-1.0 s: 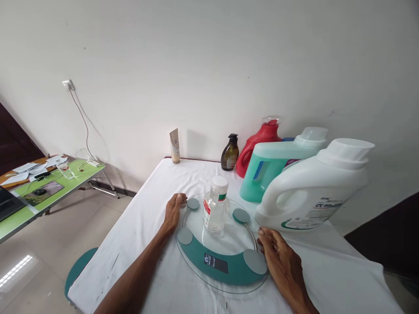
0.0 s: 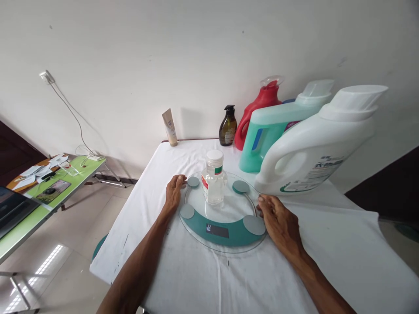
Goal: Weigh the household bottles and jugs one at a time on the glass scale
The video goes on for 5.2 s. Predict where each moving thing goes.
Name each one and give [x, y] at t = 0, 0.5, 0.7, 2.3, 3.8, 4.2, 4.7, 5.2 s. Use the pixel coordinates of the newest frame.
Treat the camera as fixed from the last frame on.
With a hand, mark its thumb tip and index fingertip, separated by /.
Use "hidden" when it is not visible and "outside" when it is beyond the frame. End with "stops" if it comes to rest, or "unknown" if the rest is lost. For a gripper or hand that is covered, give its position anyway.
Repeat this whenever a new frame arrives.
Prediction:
small clear bottle with white cap: [214, 180] [214, 180] [214, 180] [214, 180] [183, 127] stops
dark olive pump bottle: [228, 127] [228, 127] [228, 127] [228, 127] [228, 127] [228, 127] [230, 126] [219, 128]
left hand: [181, 174]/[186, 179] [182, 173]/[187, 178] [182, 174]/[187, 178] [201, 185]/[193, 163] [190, 135]/[182, 133] [192, 135]/[181, 130] [235, 135]/[228, 123] [226, 135]/[218, 128]

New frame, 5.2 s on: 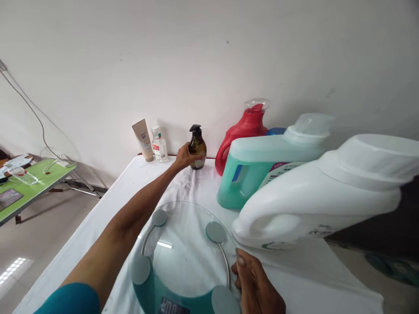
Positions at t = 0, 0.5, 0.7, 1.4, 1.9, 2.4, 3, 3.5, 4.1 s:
dark olive pump bottle: [197, 149] [173, 204] [175, 218] [180, 217] stops
left hand: [203, 158]/[196, 149] [175, 230]/[172, 203] [174, 251]/[172, 221] [130, 201]/[145, 201] [133, 205]/[148, 210] [134, 207]/[148, 211] [138, 208]/[148, 210] stops

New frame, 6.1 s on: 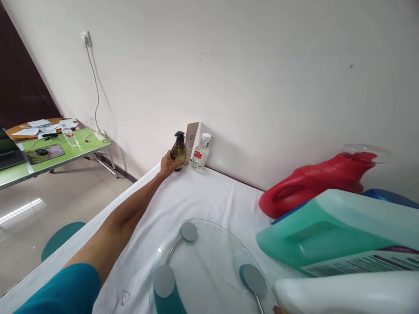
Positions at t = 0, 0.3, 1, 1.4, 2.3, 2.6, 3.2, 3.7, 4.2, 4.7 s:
translucent jug of green liquid: [340, 234] [340, 234] [364, 234] [365, 237] [256, 274] [242, 286] stops
left hand: [184, 162]/[176, 155] [189, 158]/[175, 142] [399, 253]/[328, 234] outside/[343, 230] [251, 258]/[203, 239] [230, 268]/[197, 249] [158, 202]/[170, 214] [165, 215]/[170, 225] [162, 220]/[167, 230] [165, 221]/[167, 230]

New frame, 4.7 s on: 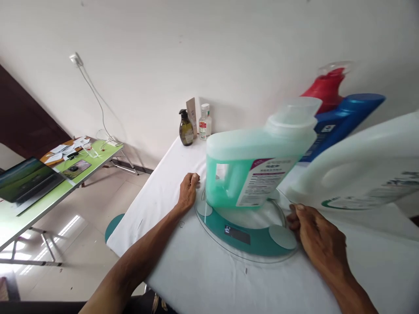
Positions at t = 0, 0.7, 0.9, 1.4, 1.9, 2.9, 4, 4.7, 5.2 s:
translucent jug of green liquid: [252, 166] [252, 166] [252, 166] [252, 166] [252, 166] [253, 164] [197, 127] stops
red detergent jug: [322, 92] [322, 92] [322, 92] [322, 92] [322, 92] [322, 92] [322, 92] [322, 92] [300, 100]
left hand: [195, 172]/[197, 182] [196, 172]/[196, 183] [197, 171]/[197, 183] [197, 171]/[197, 183] [197, 172]/[197, 182] [227, 156]/[226, 165] [191, 111]/[184, 126] [229, 98]/[216, 96] unknown

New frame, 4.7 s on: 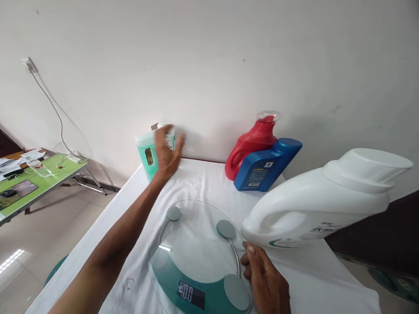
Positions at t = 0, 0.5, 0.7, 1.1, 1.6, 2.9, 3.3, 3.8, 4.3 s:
red detergent jug: [252, 147] [240, 146] [235, 146] [229, 146] [201, 195] [203, 204] stops
right hand: [250, 245]/[243, 261] [253, 248]/[241, 252] [256, 247]/[241, 251] [257, 246]/[245, 259] [254, 248]/[245, 261] [246, 246]/[237, 250] [245, 246]/[237, 250] stops

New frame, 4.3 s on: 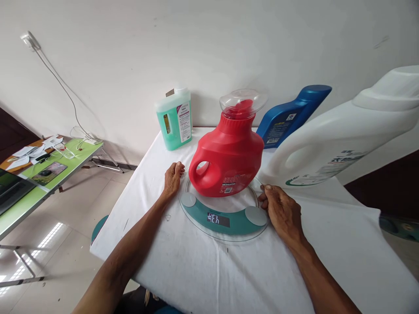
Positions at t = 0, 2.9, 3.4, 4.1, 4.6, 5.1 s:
red detergent jug: [227, 154] [199, 118] [205, 110] [211, 104] [246, 86] [246, 86]
large white detergent jug: [340, 138] [340, 138] [340, 138] [340, 138] [334, 143] [359, 118]
left hand: [180, 161]/[184, 172] [196, 108]/[189, 138] unknown

